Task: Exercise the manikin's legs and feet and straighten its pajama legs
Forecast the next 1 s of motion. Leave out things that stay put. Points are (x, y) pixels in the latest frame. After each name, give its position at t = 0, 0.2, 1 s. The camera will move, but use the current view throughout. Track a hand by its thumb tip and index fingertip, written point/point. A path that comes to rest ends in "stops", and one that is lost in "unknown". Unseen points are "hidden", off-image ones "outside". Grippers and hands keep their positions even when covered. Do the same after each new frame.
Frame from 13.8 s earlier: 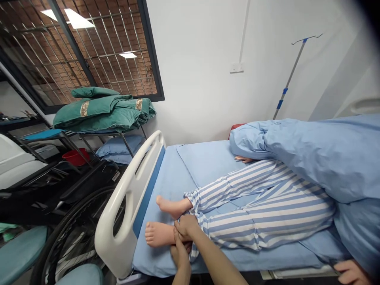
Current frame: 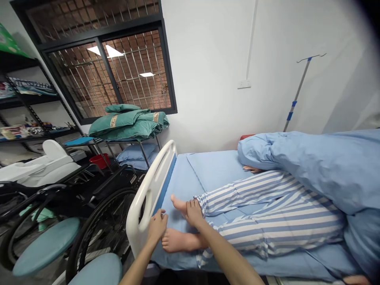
manikin's left foot: (178, 241) (175, 241) (176, 232)
left hand: (165, 215)/(165, 214) (161, 229)/(162, 228) (166, 215)/(165, 218)
right hand: (184, 214)/(187, 205) (183, 227)/(182, 222) (184, 225)/(187, 230)

